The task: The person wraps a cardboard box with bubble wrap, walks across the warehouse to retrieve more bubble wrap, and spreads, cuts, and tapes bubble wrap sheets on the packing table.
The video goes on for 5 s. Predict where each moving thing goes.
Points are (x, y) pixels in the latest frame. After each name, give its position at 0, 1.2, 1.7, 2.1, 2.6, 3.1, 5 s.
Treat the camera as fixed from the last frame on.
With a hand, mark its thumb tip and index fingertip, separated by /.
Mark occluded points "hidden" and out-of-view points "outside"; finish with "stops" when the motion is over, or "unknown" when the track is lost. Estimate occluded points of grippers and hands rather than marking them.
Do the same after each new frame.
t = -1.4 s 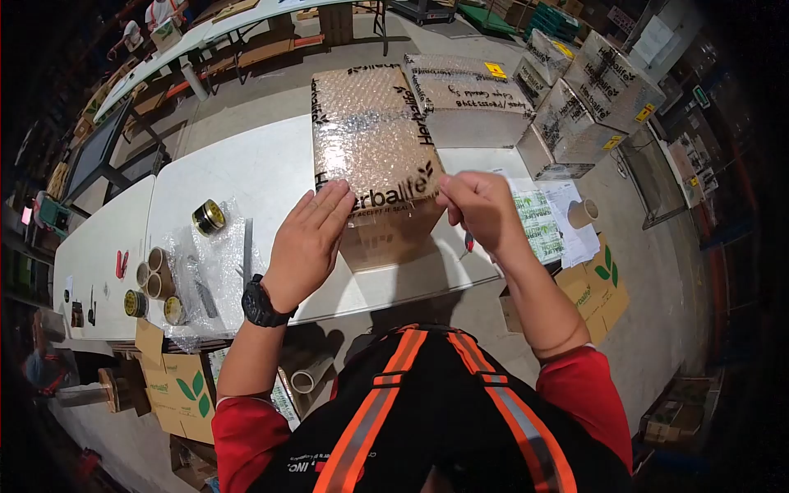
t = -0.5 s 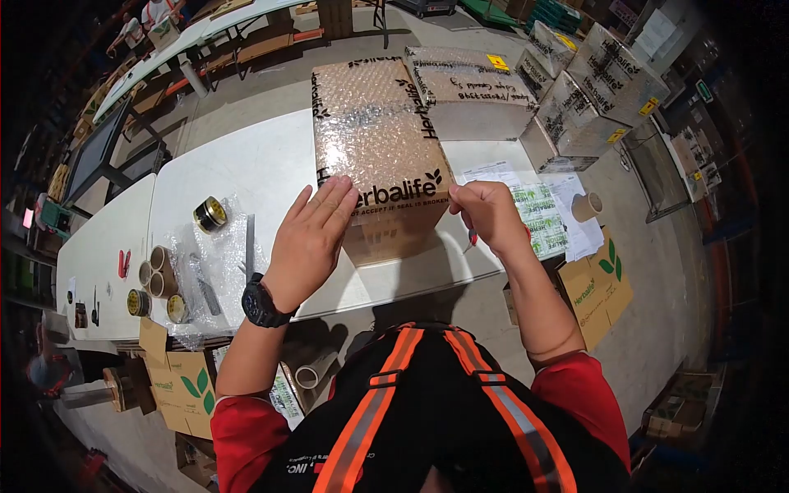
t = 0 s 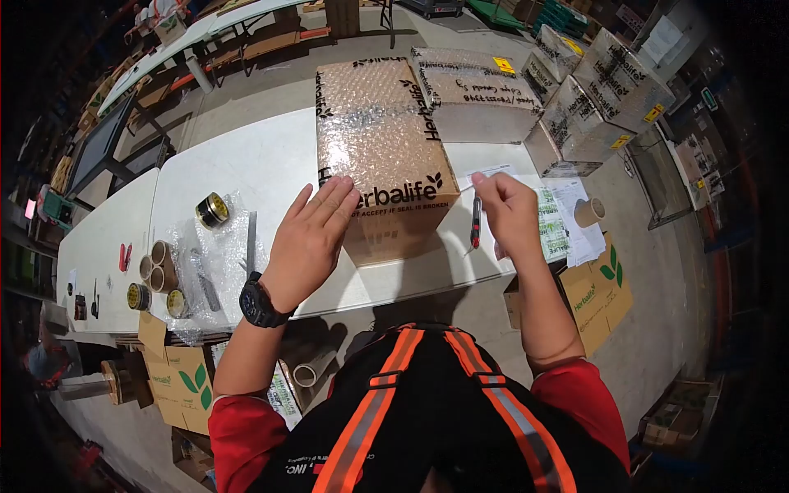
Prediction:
cardboard box with bubble-wrapped top: (386, 158) (382, 156) (382, 156) (382, 156) (382, 148) (383, 139) (391, 155)
left hand: (339, 220)/(355, 191) (327, 223)/(335, 235) (336, 228)/(335, 242) (336, 218)/(329, 229) (364, 205)/(312, 153) (324, 201)/(316, 156) (310, 212)/(297, 201)
right hand: (469, 183)/(470, 199) (454, 202)/(444, 214) (446, 208)/(450, 222) (443, 205)/(451, 219) (402, 208)/(442, 133) (465, 180)/(457, 132) (428, 166)/(424, 164)

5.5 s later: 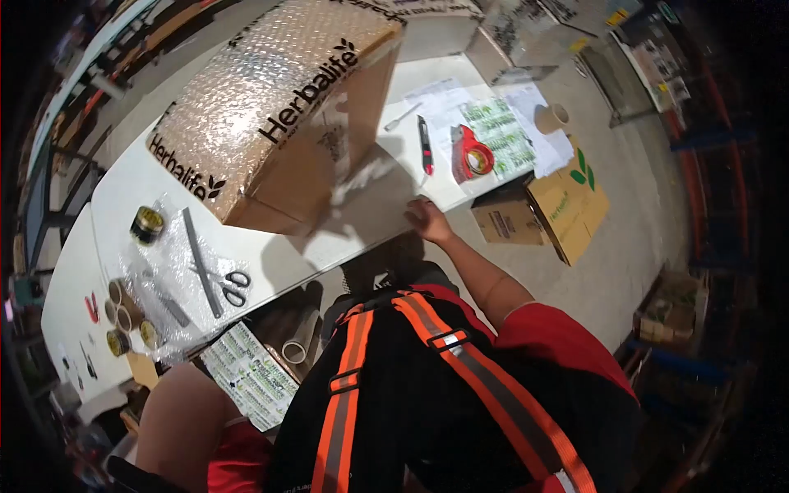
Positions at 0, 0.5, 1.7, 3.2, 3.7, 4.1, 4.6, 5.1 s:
black-handled scissors: (226, 283) (226, 283) (231, 257) (269, 260) (268, 245) stops
metal ruler: (201, 263) (201, 263) (201, 263) (213, 224) (228, 227) stops
small bubble wrap scrap: hidden hidden (195, 296) (211, 296) (185, 321) (270, 387) (360, 432) (285, 460)

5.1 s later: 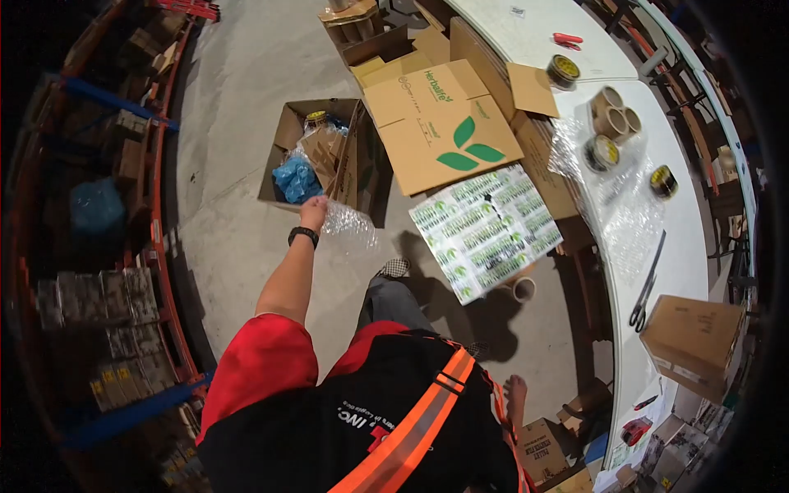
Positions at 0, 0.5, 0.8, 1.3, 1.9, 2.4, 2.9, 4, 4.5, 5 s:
small bubble wrap scrap: (349, 229) (305, 167) (310, 153) stops
left hand: (324, 198)/(328, 200) (306, 186)/(295, 175) (336, 260)/(336, 253) (247, 300)/(250, 297) (38, 312)/(36, 301) (30, 241)/(29, 233) (36, 209)/(35, 203) (87, 204)/(88, 204) stops
right hand: (511, 376)/(510, 375) (452, 305)/(460, 304) (418, 340)/(429, 338) (364, 327)/(374, 323) (34, 243)/(31, 224) (43, 182)/(40, 176) (48, 172)/(47, 173) (67, 208)/(68, 208) stops

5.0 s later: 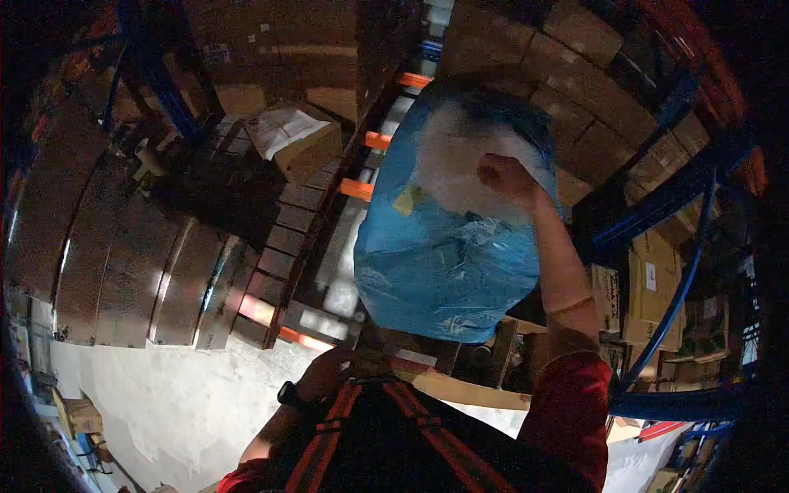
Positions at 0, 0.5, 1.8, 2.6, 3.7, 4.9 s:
large bubble wrap sheet: (469, 160) (475, 163) (373, 235) (152, 440) (102, 447) hidden
left hand: (353, 370)/(356, 356) (360, 369)/(362, 356) (285, 360)/(299, 322) (148, 450)/(144, 446) (114, 458)/(109, 461) unknown
right hand: (480, 176)/(478, 171) (479, 184)/(468, 170) (253, 337)/(264, 327) (131, 455)/(138, 458) (103, 459)/(104, 455) unknown

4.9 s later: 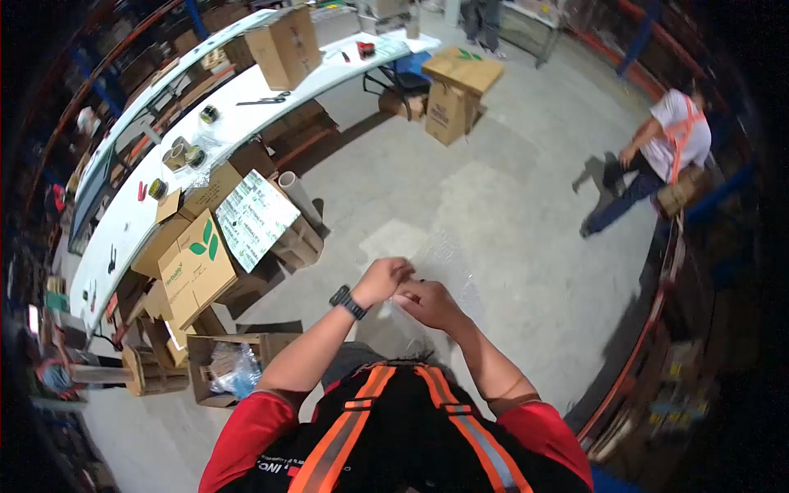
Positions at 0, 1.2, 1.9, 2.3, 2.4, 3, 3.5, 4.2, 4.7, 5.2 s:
large bubble wrap sheet: (425, 296) (394, 102) (364, 78) (366, 71) (365, 71) (349, 52) (325, 22) (349, 37) (375, 47) (373, 49)
short cardboard tube: (413, 27) (413, 27) (413, 27) (413, 27) (413, 27) (413, 27) (413, 27) (405, 23) (404, 29) (392, 31)
left hand: (407, 272)/(411, 274) (362, 99)/(362, 100) (359, 71)/(357, 71) (348, 69)/(346, 71) (346, 71)/(345, 73) (318, 67)/(317, 66) (281, 40)/(282, 41) (327, 39)/(325, 43) (364, 50)/(359, 46) (359, 50)/(357, 51)
right hand: (398, 300)/(402, 293) (394, 52)/(391, 44) (378, 74)/(376, 75) (386, 67)/(387, 71) (386, 67)/(388, 70) (370, 40)/(368, 43) (347, 8)/(346, 10) (384, 19)/(387, 16) (396, 25)/(399, 25) (369, 44)/(369, 44)

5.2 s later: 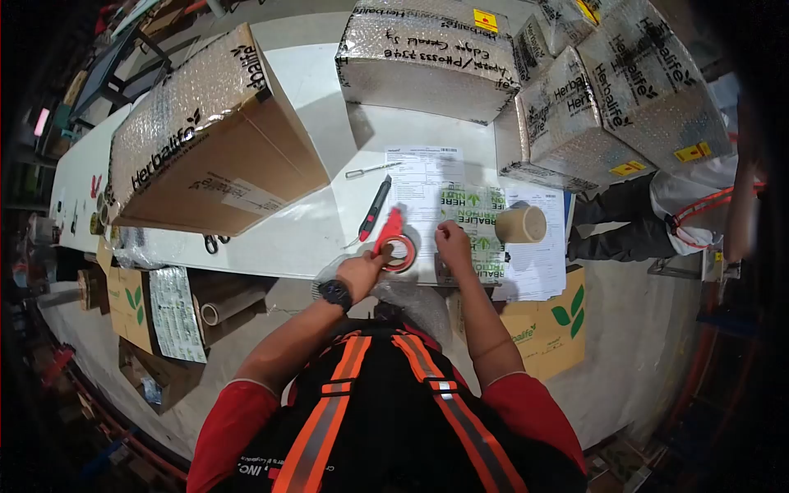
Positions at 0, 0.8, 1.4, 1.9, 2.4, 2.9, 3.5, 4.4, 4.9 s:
large bubble wrap sheet: (401, 298) (313, 304) (338, 300) (433, 317) (445, 319) (450, 321) (450, 320) (448, 304) (446, 304)
short cardboard tube: (520, 224) (520, 224) (520, 224) (535, 221) (530, 227) (550, 227) (552, 232) hidden hidden
red tape dispenser: (393, 244) (323, 237) stops
printed paper form: (425, 182) (420, 184) (359, 224) (388, 241) (399, 248) (419, 245) (444, 240) (455, 236) (460, 234)
green and white Herbalife taped board: (475, 232) (475, 232) (475, 232) (475, 232) (474, 231) (487, 238) (495, 237) (541, 226) (552, 226)
left hand: (377, 270)/(378, 262) (291, 300)/(297, 283) (344, 261)/(349, 265) (367, 284)/(364, 282) (380, 295)/(379, 291) (394, 292)/(393, 288) (414, 276)/(414, 272) (431, 259)/(429, 253) (432, 260)/(423, 255)
right hand: (436, 235)/(440, 227) (400, 216)/(406, 215) (342, 281)/(347, 267) (502, 238)/(517, 224) (456, 257)/(461, 246) (542, 241)/(547, 236) (496, 272)/(506, 270) (573, 276)/(563, 274) (583, 278)/(574, 271)

